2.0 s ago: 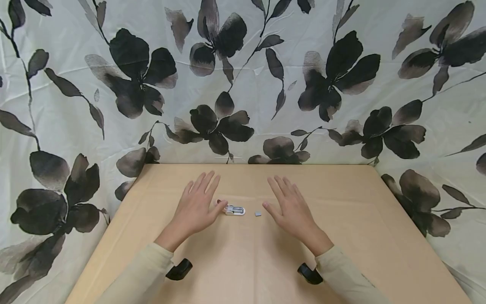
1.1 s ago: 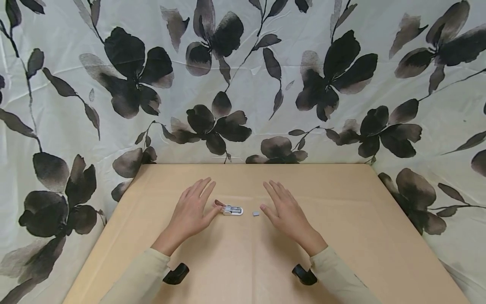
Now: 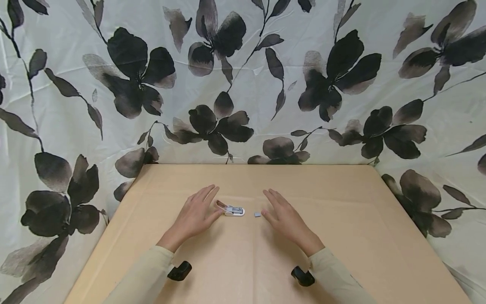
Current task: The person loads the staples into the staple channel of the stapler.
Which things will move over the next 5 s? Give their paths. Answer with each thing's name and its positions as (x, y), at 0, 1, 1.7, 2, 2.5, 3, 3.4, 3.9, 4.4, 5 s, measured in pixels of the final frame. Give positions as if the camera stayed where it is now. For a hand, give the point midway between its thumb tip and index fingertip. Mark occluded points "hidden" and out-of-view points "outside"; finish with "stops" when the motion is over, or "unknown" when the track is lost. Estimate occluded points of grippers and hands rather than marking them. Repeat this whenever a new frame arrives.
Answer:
right hand: (261, 202) (261, 209) (259, 212) (259, 213) (258, 212) (258, 213) stops

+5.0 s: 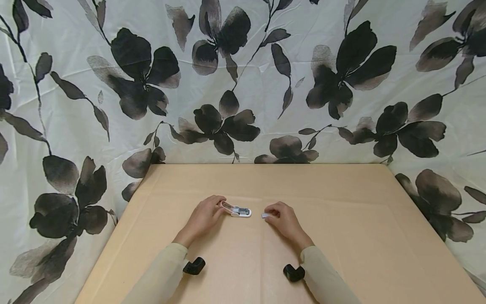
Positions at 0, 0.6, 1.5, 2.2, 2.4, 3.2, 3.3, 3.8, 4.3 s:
strip of staples: (265, 215) (265, 216) (263, 216) (262, 213) (261, 213) (258, 211) (258, 211) (255, 210) (252, 210)
right hand: (264, 217) (264, 218) (262, 218) (260, 216) (260, 216) (257, 214) (256, 214) (254, 213) (250, 212)

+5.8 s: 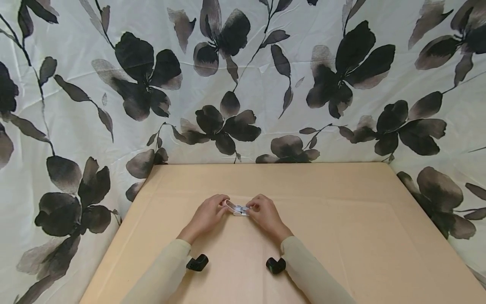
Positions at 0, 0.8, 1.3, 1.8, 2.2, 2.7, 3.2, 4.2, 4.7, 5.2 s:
left hand: (227, 206) (228, 205) (228, 205) (228, 205) (227, 206) (226, 207) (227, 206) (237, 204) (239, 209) (240, 208)

